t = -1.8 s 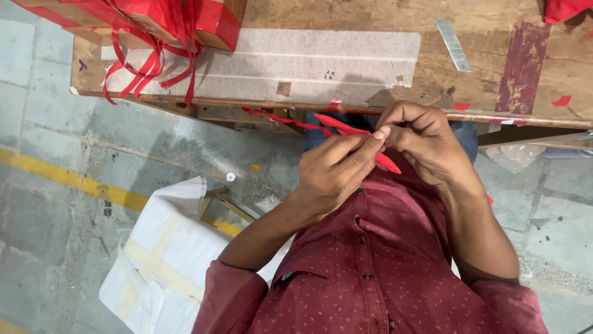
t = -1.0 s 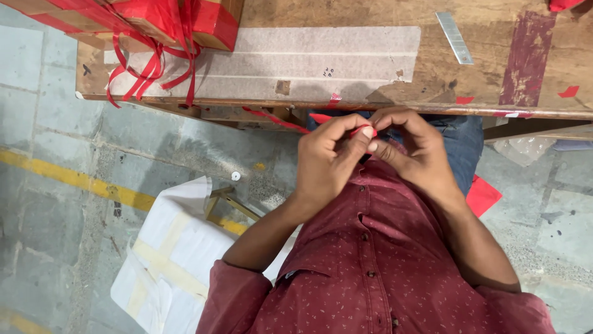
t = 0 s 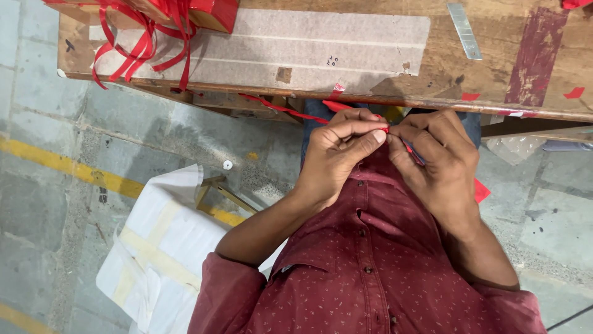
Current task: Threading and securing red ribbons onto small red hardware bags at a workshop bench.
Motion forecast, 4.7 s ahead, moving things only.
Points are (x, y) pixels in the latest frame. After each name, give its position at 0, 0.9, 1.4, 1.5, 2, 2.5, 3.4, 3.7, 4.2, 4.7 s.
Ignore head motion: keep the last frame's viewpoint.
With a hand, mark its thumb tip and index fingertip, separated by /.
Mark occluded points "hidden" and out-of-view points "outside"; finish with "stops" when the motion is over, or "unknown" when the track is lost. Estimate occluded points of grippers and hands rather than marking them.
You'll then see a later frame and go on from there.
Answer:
red hardware bag: (363, 122) (367, 133) (386, 138) (388, 139) (432, 99) hidden hidden hidden hidden hidden
long red ribbon: (298, 113) (302, 119) (300, 120) (301, 117) (288, 134) (357, 129) (320, 169) (314, 158) (325, 147) (322, 139)
silver cutter blade: (463, 31) (463, 31) (463, 31) (463, 31) (463, 31) (463, 31) (386, 160) hidden hidden hidden
left hand: (379, 140)/(384, 129) (382, 142)/(391, 140) (380, 142)/(384, 135) (382, 142)/(384, 135) (373, 170)/(374, 162) (348, 140)/(348, 134) (383, 199)/(389, 186) (385, 198)/(384, 181) (399, 212)/(425, 186) (407, 206)/(416, 173)
right hand: (390, 141)/(397, 130) (408, 143)/(408, 135) (427, 132)/(429, 141) (426, 135)/(431, 143) (482, 110)/(472, 84) unknown

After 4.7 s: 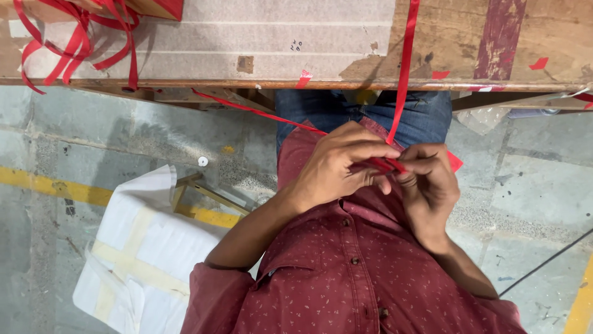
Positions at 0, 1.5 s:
left hand: (388, 187)/(396, 152) (383, 156)/(374, 151)
right hand: (396, 166)/(404, 169) (416, 150)/(421, 161)

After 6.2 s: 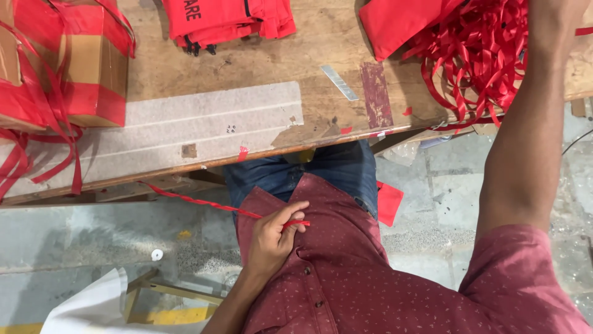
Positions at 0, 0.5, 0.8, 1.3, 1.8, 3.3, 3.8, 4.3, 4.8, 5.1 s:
red hardware bag: (227, 13) (227, 13) (224, 50) (219, 110) (239, 125) (239, 125) (239, 125) (247, 117) (258, 127) (256, 128)
long red ribbon: (232, 210) (229, 213) (225, 220) (227, 215) (235, 208) (230, 200) (227, 195) (234, 195) (225, 199) (224, 191)
left hand: (295, 222)/(304, 201) (294, 225)/(301, 204) (292, 228)/(297, 207) (295, 223)/(304, 203) (288, 198)/(272, 167) (293, 202)/(291, 191) (299, 187)/(293, 205) (282, 158)/(282, 140) (287, 175)/(285, 167) (286, 179)/(286, 169)

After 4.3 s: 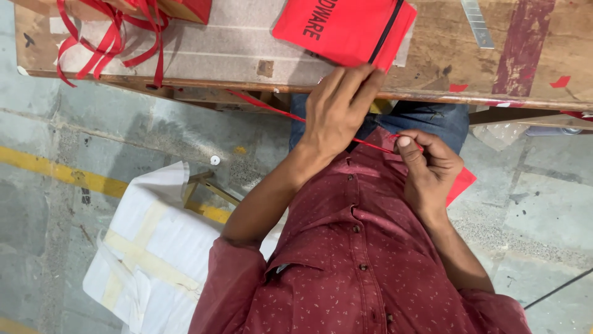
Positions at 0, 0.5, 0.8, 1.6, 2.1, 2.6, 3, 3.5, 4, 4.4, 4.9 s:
red hardware bag: (345, 26) (354, 45) (351, 45) (348, 50) (348, 50) (347, 50) (347, 51) (347, 51) (347, 55) stops
long red ribbon: (301, 120) (290, 121) (291, 113) (289, 117) (290, 117) (289, 116) (290, 116) (291, 116) (291, 112) (286, 118) (285, 120)
left hand: (369, 93)/(379, 70) (368, 115)/(369, 105) (365, 121)/(370, 109) (358, 120)/(360, 111) (356, 123)/(358, 111) (357, 122)/(358, 110) (355, 122)/(356, 112) (355, 120)/(356, 117) stops
right hand: (404, 140)/(403, 135) (396, 110)/(390, 106) (385, 105)/(379, 100) (379, 109)/(375, 104) (378, 109)/(376, 104) (377, 113)/(375, 106) (372, 117)/(372, 107) (373, 116)/(373, 108) (382, 136)/(387, 129) (374, 133)/(378, 125) (369, 135)/(372, 125)

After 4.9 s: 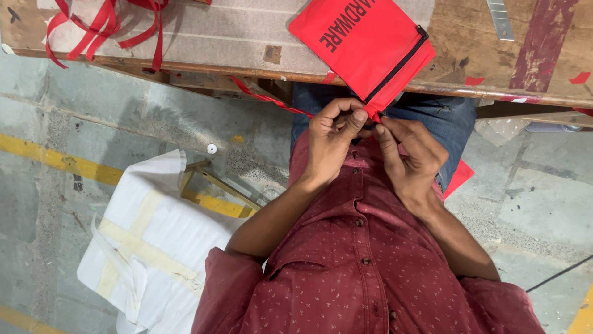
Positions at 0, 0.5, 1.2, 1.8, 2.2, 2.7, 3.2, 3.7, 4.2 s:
right hand: (381, 129)/(384, 119) (382, 124)/(385, 115) (376, 128)/(382, 114) (374, 125)/(399, 102) (376, 125)/(400, 100) (378, 122)/(405, 88) (376, 125)/(395, 75) (378, 123)/(396, 74) (362, 125)/(367, 95)

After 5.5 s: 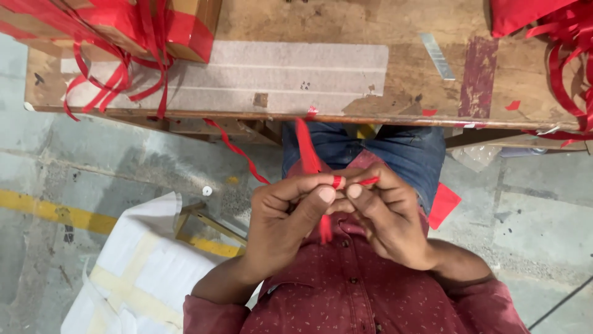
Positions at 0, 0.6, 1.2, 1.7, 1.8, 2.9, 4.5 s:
red hardware bag: (313, 172) (300, 164) (317, 151) (339, 140) (342, 137) (335, 137) (336, 126)
long red ribbon: (255, 172) (228, 168) (250, 161) (251, 160) (253, 157) (256, 155) (279, 156)
left hand: (327, 195)/(339, 184) (320, 180)/(322, 168) (339, 171)/(350, 164) (360, 176)/(359, 170) (361, 171)/(361, 160) (353, 160)/(354, 153) (389, 163)/(391, 151)
right hand: (354, 195)/(345, 189) (346, 188)/(345, 172) (361, 192)/(358, 174) (380, 162)/(367, 155) (374, 153)/(367, 150) (353, 145)/(346, 146) (420, 136)/(418, 133)

